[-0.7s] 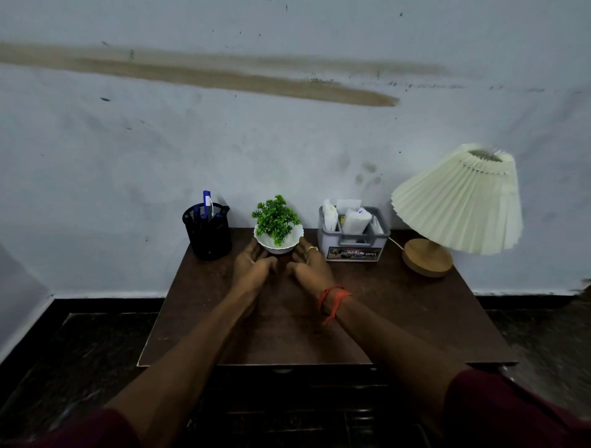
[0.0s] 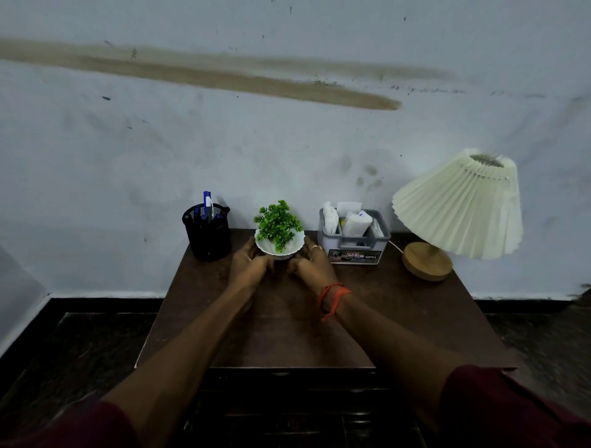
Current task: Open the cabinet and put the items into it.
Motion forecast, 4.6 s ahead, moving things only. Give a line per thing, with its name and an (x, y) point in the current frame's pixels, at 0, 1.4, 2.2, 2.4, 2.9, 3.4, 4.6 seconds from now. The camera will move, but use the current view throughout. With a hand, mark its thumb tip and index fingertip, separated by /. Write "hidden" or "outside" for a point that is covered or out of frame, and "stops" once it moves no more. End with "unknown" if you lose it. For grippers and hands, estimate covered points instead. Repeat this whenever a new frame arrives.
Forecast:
dark brown cabinet door: hidden (130, 418) (130, 418) (130, 418) outside outside outside
dark brown cabinet door: hidden (513, 420) (513, 420) (513, 420) outside outside outside
left hand: (270, 271)/(271, 237) (201, 273)/(202, 237) (217, 327)/(209, 286) (221, 356)/(214, 307) outside/(140, 368) outside outside
right hand: (286, 271)/(291, 236) (206, 268)/(226, 233) (286, 340)/(289, 299) (341, 366)/(339, 321) (526, 415)/(524, 379) outside outside

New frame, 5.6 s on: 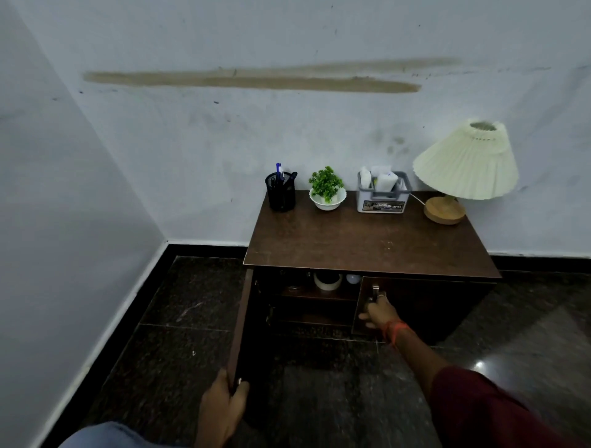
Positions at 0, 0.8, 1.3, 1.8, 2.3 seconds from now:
dark brown cabinet door: (247, 340) hidden hidden hidden (299, 298)

